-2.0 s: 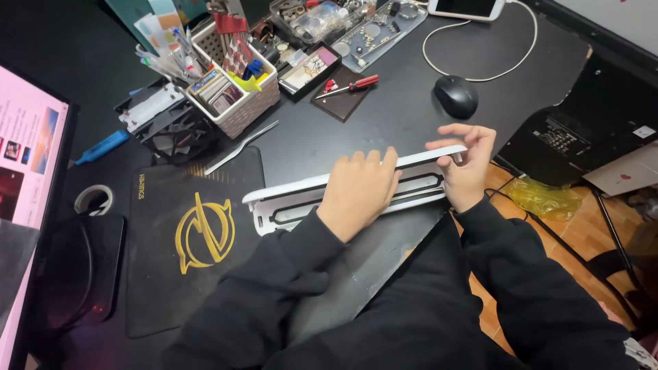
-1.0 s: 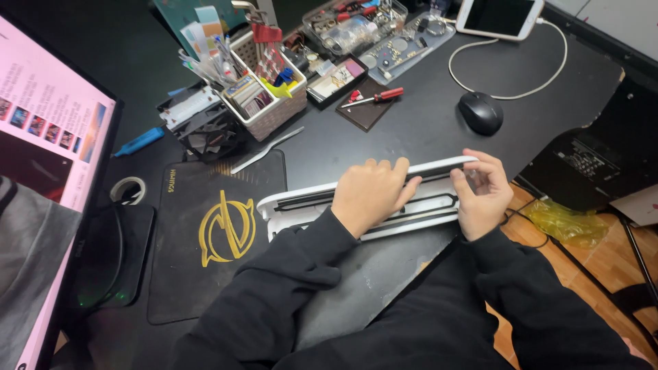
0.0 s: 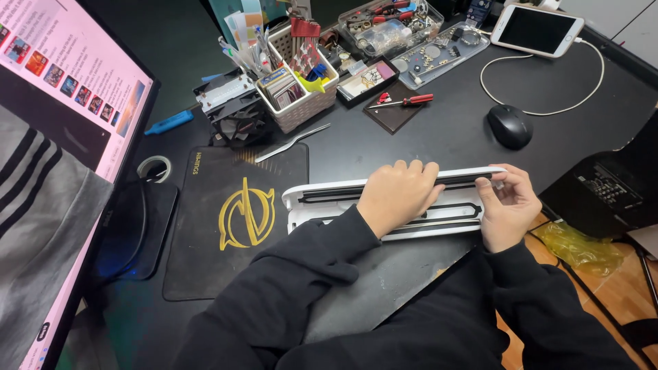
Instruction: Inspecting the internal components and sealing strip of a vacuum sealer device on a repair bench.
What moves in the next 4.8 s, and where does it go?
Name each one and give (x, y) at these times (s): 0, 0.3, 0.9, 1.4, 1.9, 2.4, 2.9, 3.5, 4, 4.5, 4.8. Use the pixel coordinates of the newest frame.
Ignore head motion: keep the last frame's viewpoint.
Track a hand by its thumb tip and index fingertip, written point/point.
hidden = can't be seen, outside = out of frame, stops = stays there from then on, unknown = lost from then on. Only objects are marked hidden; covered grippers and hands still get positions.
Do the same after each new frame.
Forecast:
left hand: (440, 184)/(418, 185) (441, 184)/(417, 184) (440, 184)/(418, 184) (441, 186)/(422, 184) (423, 205)/(425, 208) (443, 236)/(441, 186) (443, 234)/(439, 185) (445, 219)/(426, 184) (423, 191)/(428, 172) (429, 185)/(433, 168) (427, 185)/(432, 169)
right hand: (479, 177)/(490, 180) (479, 175)/(490, 178) (479, 175)/(489, 180) (481, 179)/(492, 183) (495, 201)/(505, 224) (453, 232)/(469, 197) (448, 232)/(465, 194) (475, 221)/(487, 183) (487, 180)/(504, 168) (485, 173)/(492, 179) (470, 176)/(489, 178)

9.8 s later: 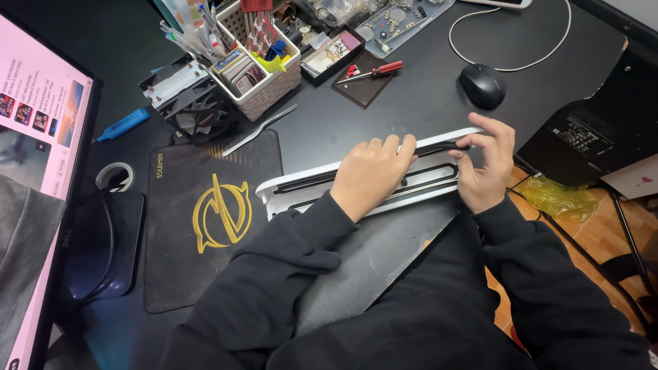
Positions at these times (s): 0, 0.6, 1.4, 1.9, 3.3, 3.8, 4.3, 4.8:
right hand: (449, 147)/(460, 147) (448, 153)/(460, 148) (432, 150)/(445, 144) (431, 150)/(442, 146) (422, 151)/(432, 146) (422, 154)/(432, 148) (419, 154)/(429, 147) (422, 149)/(428, 148)

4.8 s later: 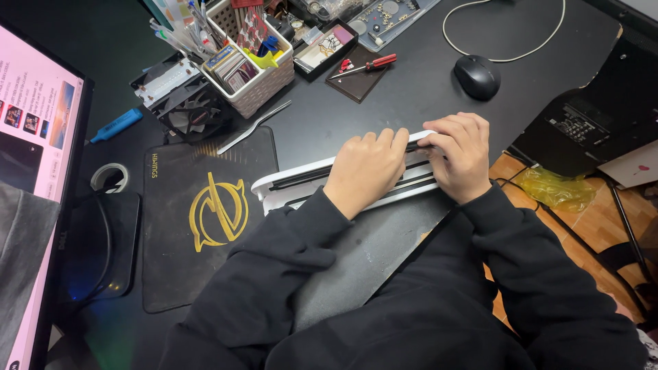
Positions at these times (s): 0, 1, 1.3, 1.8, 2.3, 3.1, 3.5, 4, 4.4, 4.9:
white vacuum sealer: (365, 176) (380, 183) stops
black rubber sealing strip: (367, 160) (377, 166) stops
left hand: (399, 153)/(395, 141) (390, 159)/(382, 159) stops
right hand: (418, 142)/(424, 141) (419, 147)/(433, 141) (422, 147)/(435, 142) (423, 147)/(435, 142) (424, 147)/(436, 142) (423, 147)/(436, 142) (423, 148)/(435, 141) (423, 147)/(435, 140) (424, 149)/(437, 142) (425, 152)/(437, 145)

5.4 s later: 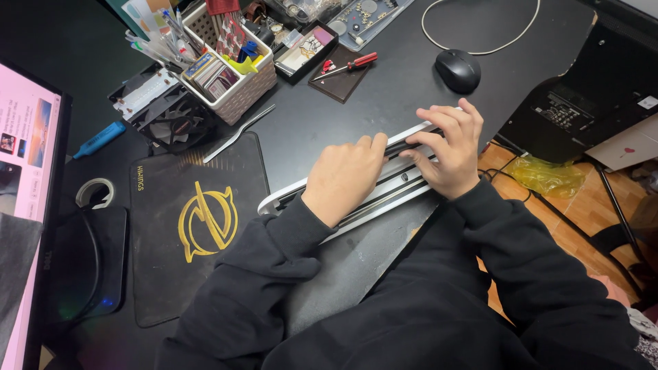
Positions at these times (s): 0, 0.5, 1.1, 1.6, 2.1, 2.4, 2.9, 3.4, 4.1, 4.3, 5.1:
right hand: (397, 150)/(410, 137) (400, 146)/(409, 139) (401, 150)/(410, 142) (391, 151)/(401, 143) (393, 150)/(400, 143) (394, 151)/(402, 145) (392, 152)/(399, 144) (389, 151)/(395, 145) (389, 153)/(396, 147) (390, 153)/(396, 147) (384, 157)/(390, 149)

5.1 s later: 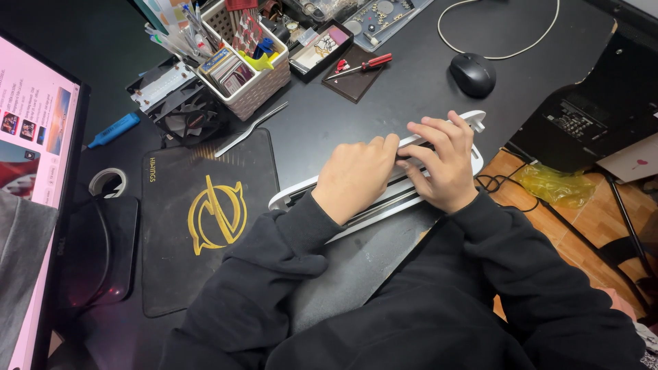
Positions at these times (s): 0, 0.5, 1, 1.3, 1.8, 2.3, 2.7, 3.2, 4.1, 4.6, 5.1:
left hand: (383, 159)/(382, 159) (389, 161)/(383, 158) (386, 162)/(381, 159) (387, 161)/(381, 158) (387, 160)/(381, 158) (385, 163)/(381, 157) (382, 163)/(381, 158) (375, 168)/(374, 157) (369, 157)/(361, 165) stops

